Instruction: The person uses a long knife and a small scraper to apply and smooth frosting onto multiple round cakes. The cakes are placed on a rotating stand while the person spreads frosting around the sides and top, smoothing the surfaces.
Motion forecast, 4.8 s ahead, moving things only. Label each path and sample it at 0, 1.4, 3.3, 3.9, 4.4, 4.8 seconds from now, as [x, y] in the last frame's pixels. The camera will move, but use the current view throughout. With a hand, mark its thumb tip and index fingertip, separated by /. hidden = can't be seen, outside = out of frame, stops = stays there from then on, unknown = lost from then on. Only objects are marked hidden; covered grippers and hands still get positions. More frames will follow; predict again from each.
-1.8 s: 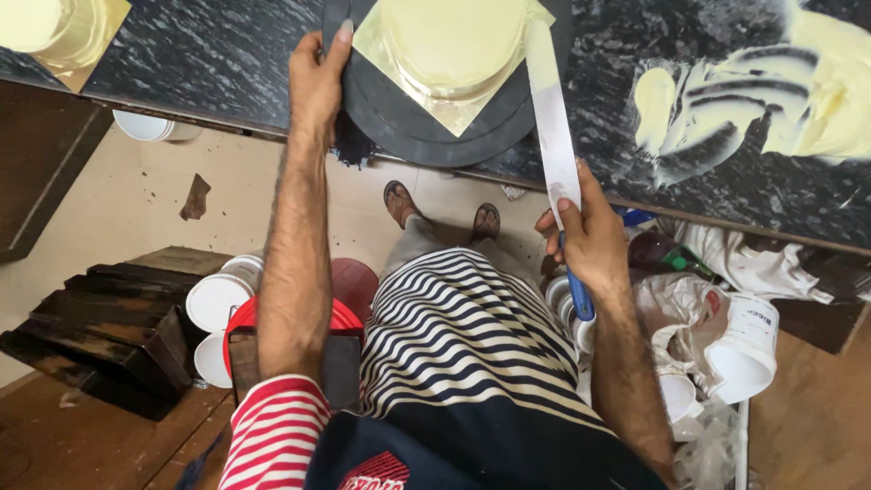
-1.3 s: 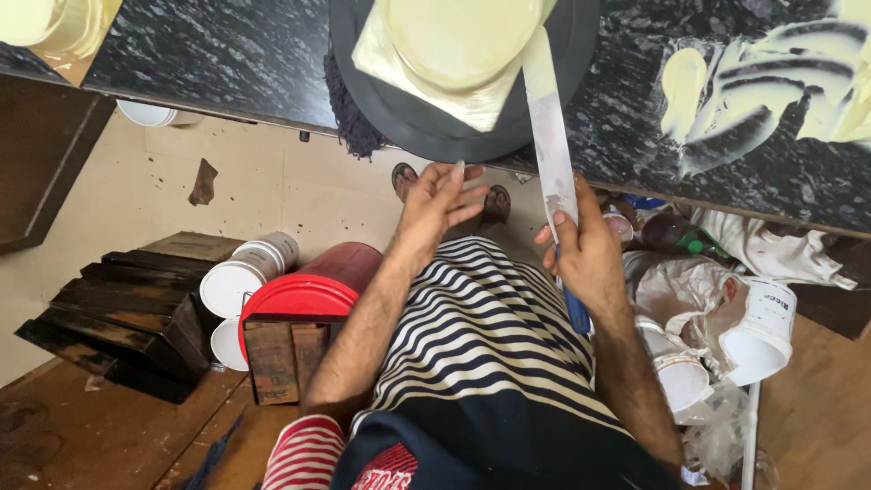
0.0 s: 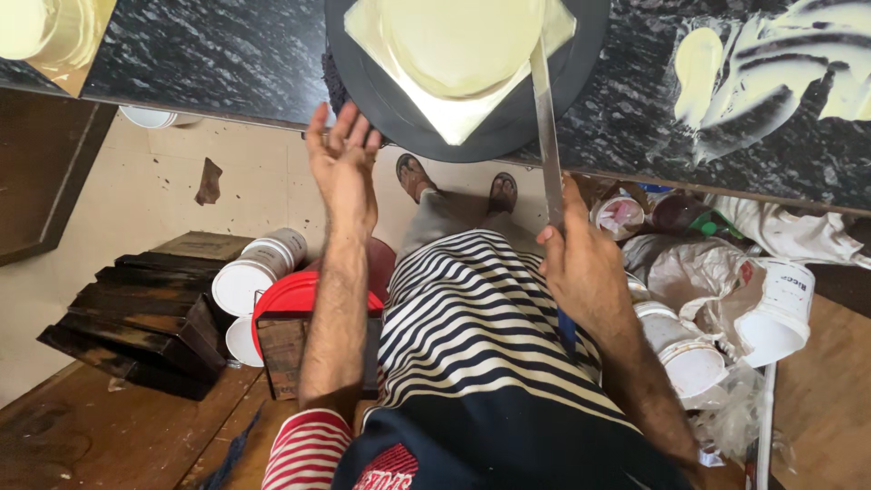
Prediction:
blue-handled icing spatula: [553, 188] [598, 201] [357, 155] [362, 168] [374, 168] [373, 174]
round black cake turntable: [465, 34] [424, 27] [344, 142] stops
round yellow-frosted cake on gold board: [463, 35] [450, 9] hidden outside stops
left hand: [372, 150]/[336, 106] [400, 131]/[384, 116] unknown
right hand: [552, 230]/[568, 176] [598, 254]/[607, 202] [342, 233]/[345, 189] [329, 234]/[340, 195] [341, 230]/[348, 195] [343, 243]/[357, 207]

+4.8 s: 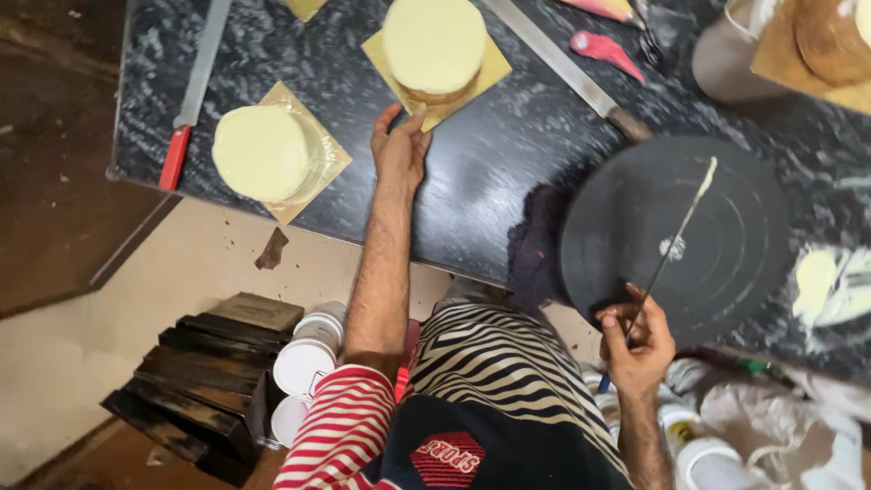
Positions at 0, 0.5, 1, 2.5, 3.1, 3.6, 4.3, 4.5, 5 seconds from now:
blue-handled icing spatula: [661, 265] [849, 381] outside outside outside [752, 287] [741, 258] [741, 292] outside
round black cake turntable: [672, 246] [672, 246] [672, 246] [672, 246] [680, 172] [695, 164] [652, 166] [647, 165] [640, 190]
round yellow-frosted cake on gold board: [434, 48] [412, 53] [590, 150] [642, 167] [639, 168] [682, 156] [637, 156] [624, 161] [600, 180]
left hand: [415, 117]/[396, 108] [421, 136]/[408, 129] [546, 228]/[535, 198] [579, 235]/[563, 192] [566, 225]/[523, 189] [591, 212]/[545, 183] [568, 215]/[523, 194] [563, 215]/[516, 195] [563, 214]/[518, 200]
right hand: [608, 318]/[632, 289] [813, 392]/[843, 382] outside [835, 353]/[833, 317] outside [756, 318]/[774, 295] [736, 304]/[750, 285] [739, 324]/[734, 324] outside

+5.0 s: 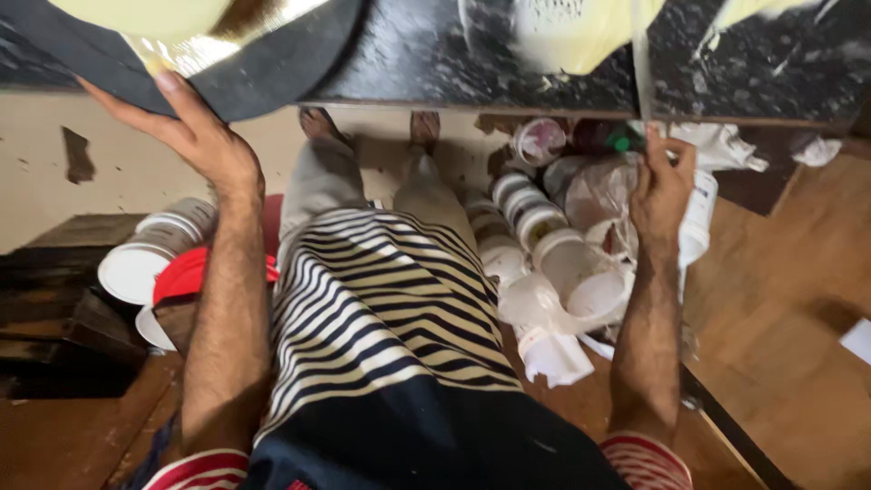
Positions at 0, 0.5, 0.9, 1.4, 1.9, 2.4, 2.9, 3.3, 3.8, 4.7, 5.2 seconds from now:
blue-handled icing spatula: [646, 95] [600, 127] outside outside outside [464, 76] [703, 76] [640, 118] [703, 68] [656, 112] outside
round black cake turntable: [184, 20] outside outside outside outside outside outside outside outside outside outside
round yellow-frosted cake on gold board: [170, 14] outside outside outside outside outside outside outside outside outside outside
left hand: [166, 89]/[95, 87] [163, 18]/[159, 3] [237, 45]/[243, 24] [264, 17]/outside outside [263, 19]/outside [322, 70]/[261, 35] [308, 64]/[249, 34] [302, 54]/[242, 23] [336, 60]/[299, 40] [379, 84]/[376, 72]
right hand: [651, 163]/[656, 128] [603, 173]/[603, 142] outside outside outside [516, 175]/[460, 97] [690, 121]/[705, 97] [639, 135]/[653, 101] [692, 124]/[698, 92] [659, 139]/[652, 107] outside

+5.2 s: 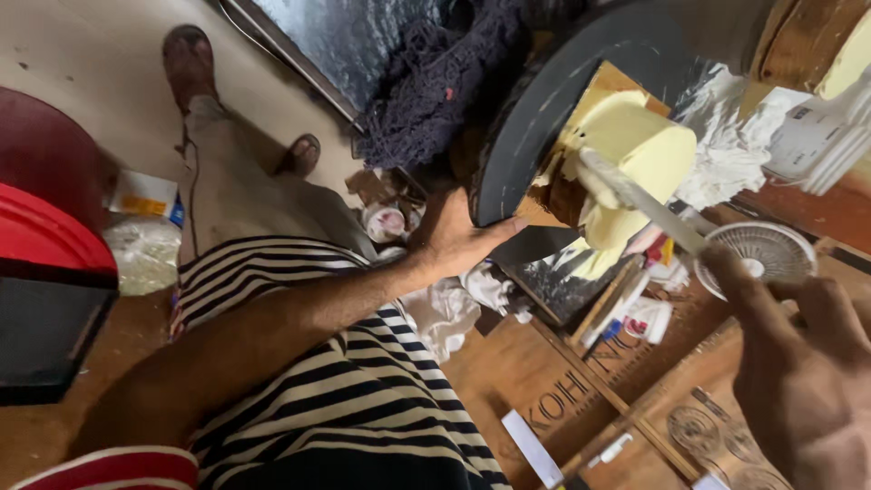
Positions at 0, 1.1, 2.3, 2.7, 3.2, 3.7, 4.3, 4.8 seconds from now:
blue-handled icing spatula: [680, 234] [622, 296] [604, 290] [595, 309] [592, 290] [639, 342] [681, 300] [679, 282]
round black cake turntable: [599, 129] [575, 159] [542, 140] [535, 147] [606, 191] [597, 211] [614, 216] [614, 218]
round yellow-frosted cake on gold board: [629, 166] [603, 194] [545, 135] [538, 140] [614, 186] [619, 215] [637, 252] [628, 253]
left hand: [521, 223]/[507, 204] [544, 130]/[523, 93] [448, 222]/[432, 198] [442, 167]/[401, 145] [488, 263]/[488, 218] [518, 265]/[508, 210] [555, 282]/[535, 220] [554, 267]/[543, 212]
right hand: [758, 312]/[726, 258] [654, 356]/[625, 302] [587, 304]/[598, 295] [585, 306]/[592, 301] [578, 310]/[591, 298] [638, 362]/[638, 340] [734, 362]/[705, 318] [731, 345]/[691, 306]

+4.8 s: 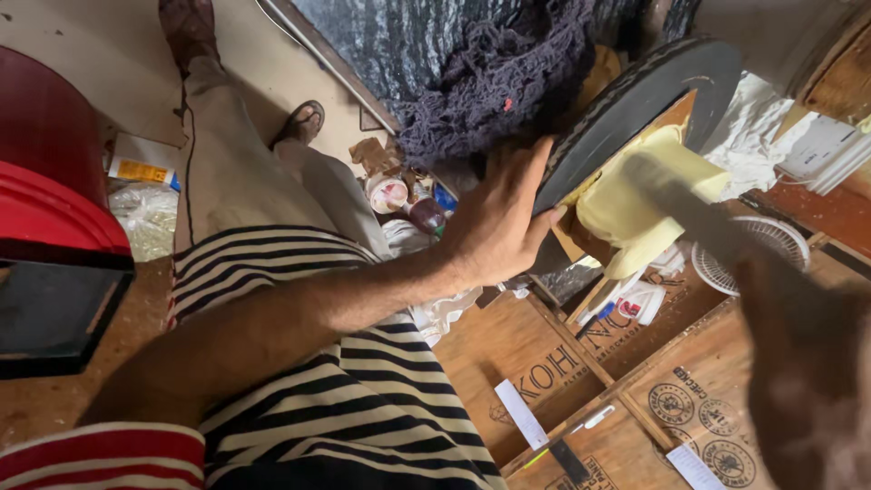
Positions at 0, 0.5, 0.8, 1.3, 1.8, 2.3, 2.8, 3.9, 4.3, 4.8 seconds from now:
blue-handled icing spatula: [721, 238] [658, 332] [698, 429] [568, 304] [611, 281] [549, 265] [575, 263] [550, 285] [604, 336] [794, 342]
round black cake turntable: [637, 150] [621, 176] [636, 215] [643, 195] [644, 198] [633, 197] [633, 202] [599, 177] [627, 201] [670, 207]
round yellow-frosted cake on gold board: [651, 197] [642, 209] [659, 243] [642, 195] [643, 199] [636, 190] [639, 194] [606, 167] [651, 195] [695, 227]
left hand: [554, 212]/[546, 136] [595, 153]/[616, 62] [610, 192]/[638, 117] [541, 222]/[524, 159] [543, 242]/[519, 170] [529, 230]/[507, 168] [530, 227]/[516, 168] [513, 214]/[469, 148] [564, 249]/[543, 207] [621, 244]/[588, 210]
right hand: [782, 324]/[736, 271] [720, 402]/[678, 347] [704, 430]/[706, 403] [552, 335]/[571, 320] [594, 299]/[610, 289] [540, 290]/[556, 273] [525, 284]/[571, 270] [545, 306]/[555, 291] [592, 369]/[597, 341] [819, 393]/[824, 358]

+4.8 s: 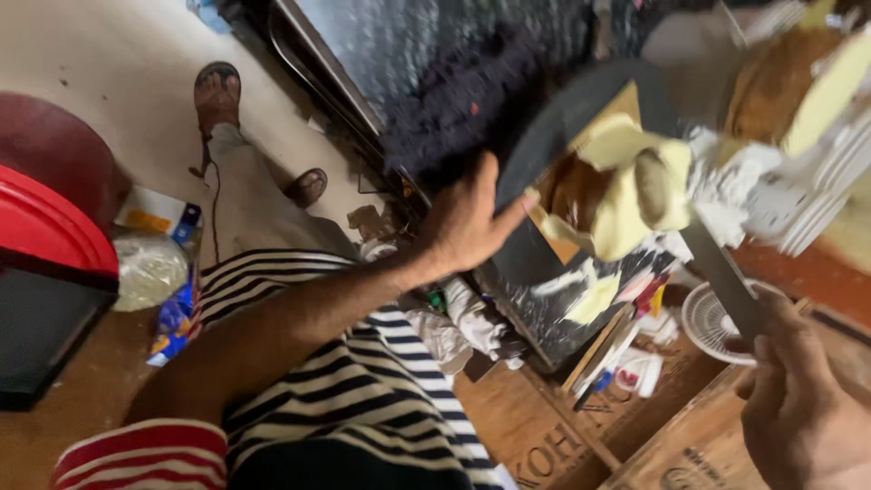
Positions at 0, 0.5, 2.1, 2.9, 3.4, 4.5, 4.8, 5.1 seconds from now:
blue-handled icing spatula: [721, 279] [669, 227] [655, 390] [559, 354] [556, 332] [588, 334] [599, 340] [593, 345]
round black cake turntable: [588, 170] [576, 145] hidden [522, 172] [567, 178] [561, 185] [564, 186] [570, 195]
round yellow-frosted cake on gold board: [615, 188] [611, 173] hidden [531, 161] [578, 174] [568, 174] [567, 181] [580, 191]
right hand: [759, 334]/[756, 292] [749, 274]/[697, 230] [701, 442]/[691, 396] [555, 381]/[573, 345] [551, 358]/[563, 321] [563, 382]/[599, 342] stops

